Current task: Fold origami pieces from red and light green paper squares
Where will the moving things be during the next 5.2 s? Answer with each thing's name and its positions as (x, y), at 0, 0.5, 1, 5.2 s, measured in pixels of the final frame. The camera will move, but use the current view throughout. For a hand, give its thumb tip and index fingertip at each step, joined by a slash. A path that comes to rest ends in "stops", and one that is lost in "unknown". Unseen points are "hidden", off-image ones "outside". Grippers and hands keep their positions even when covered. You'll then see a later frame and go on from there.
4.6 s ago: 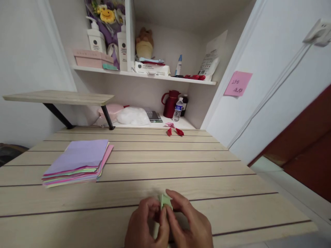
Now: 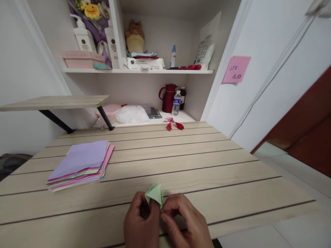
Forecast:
light green folded origami paper: (156, 196) (159, 198) (170, 214) (175, 200)
left hand: (153, 198)/(153, 206) (156, 203)/(157, 208) (155, 217)/(163, 211) unknown
right hand: (168, 215)/(165, 216) (172, 212)/(165, 205) (184, 214)/(180, 217) (178, 194)/(181, 187)

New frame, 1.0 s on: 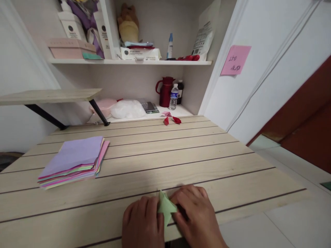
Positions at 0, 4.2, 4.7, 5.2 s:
light green folded origami paper: (166, 207) (170, 194) (169, 193) (164, 196)
right hand: (179, 207)/(175, 210) (173, 188)/(176, 181) (170, 188)/(171, 178) (176, 187)/(170, 178)

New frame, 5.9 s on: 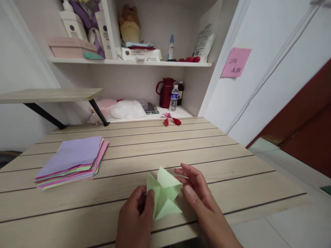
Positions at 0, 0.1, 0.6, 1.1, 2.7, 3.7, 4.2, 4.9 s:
light green folded origami paper: (163, 193) (163, 191) (154, 186) (167, 199) (160, 160) (151, 145) (146, 147) (153, 150)
left hand: (156, 190)/(156, 197) (159, 186)/(156, 197) (157, 187)/(158, 209) (165, 196)/(160, 186) (126, 169)/(120, 160) (144, 151)/(136, 144) (139, 146)/(139, 151) (145, 150)/(145, 155)
right hand: (186, 185)/(183, 168) (189, 178)/(182, 168) (175, 180)/(167, 173) (171, 188)/(176, 191) (168, 155)/(174, 163) (156, 142)/(161, 149) (165, 137)/(158, 143) (151, 156)/(152, 150)

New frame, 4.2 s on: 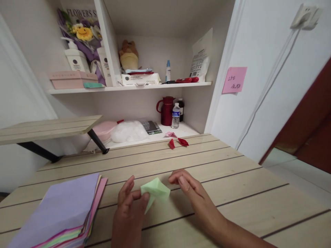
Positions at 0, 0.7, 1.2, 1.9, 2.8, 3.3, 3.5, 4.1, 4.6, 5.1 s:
light green folded origami paper: (155, 190) (165, 197) (166, 198) (165, 182) (160, 198) (163, 197) (164, 200) (168, 208) stops
left hand: (146, 191)/(147, 196) (155, 200)/(155, 203) (158, 202)/(158, 205) (141, 198)/(139, 186) (157, 201)/(155, 203) (157, 199)/(157, 209) (158, 198)/(160, 215) (149, 215)/(164, 193) outside/(168, 216) outside/(168, 216)
right hand: (179, 177)/(171, 185) (164, 210)/(164, 199) (167, 205)/(169, 196) (170, 186)/(180, 191) (166, 202)/(170, 204) (165, 208)/(163, 194) (167, 205)/(167, 197) (171, 211)/(166, 196) (180, 202)/(170, 191) outside/(174, 218)

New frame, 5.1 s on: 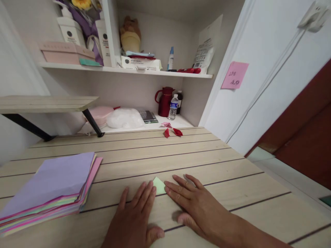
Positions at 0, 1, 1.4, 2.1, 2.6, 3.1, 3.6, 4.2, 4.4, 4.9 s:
light green folded origami paper: (159, 186) (160, 176) (165, 170) (161, 164) (164, 170) (165, 172) (162, 174) (162, 175) (162, 174) (158, 169)
left hand: (155, 230)/(157, 192) (156, 180)/(156, 182) (160, 175)/(159, 181) (161, 170)/(161, 177) (158, 167)/(161, 168) (165, 173)/(166, 171) (167, 175)/(167, 171) (163, 178)/(159, 177) (162, 176)/(158, 177) (158, 171)/(155, 172)
right hand: (175, 218)/(162, 191) (166, 175)/(165, 178) (169, 164)/(166, 160) (165, 167)/(166, 169) (167, 167)/(167, 173) (168, 167)/(165, 175) (165, 171)/(165, 176) (162, 172)/(171, 171) (161, 174)/(162, 177) (169, 165)/(163, 185)

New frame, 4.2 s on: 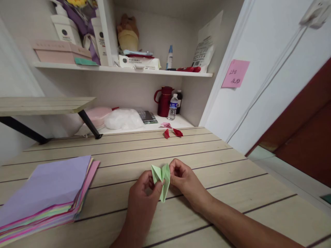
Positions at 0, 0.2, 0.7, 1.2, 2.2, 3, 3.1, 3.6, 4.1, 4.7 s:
light green folded origami paper: (162, 179) (163, 179) (158, 174) (163, 177) (161, 177) (165, 180) (165, 181) (158, 173) (163, 173) (163, 174)
left hand: (164, 182)/(160, 181) (163, 181)/(159, 181) (159, 175)/(156, 176) (164, 179)/(161, 176) (167, 179)/(165, 170) (167, 179)/(160, 170) (165, 180)/(161, 177) (158, 173)/(154, 170) (160, 173)/(158, 181) (162, 175)/(161, 182)
right hand: (163, 176)/(173, 175) (161, 179)/(162, 181) (170, 170)/(164, 191) (164, 174)/(165, 181) (163, 175)/(168, 175) (166, 182)/(174, 179) (166, 181)/(173, 180) (164, 189)/(161, 169) (167, 171)/(172, 179) (167, 171)/(173, 180)

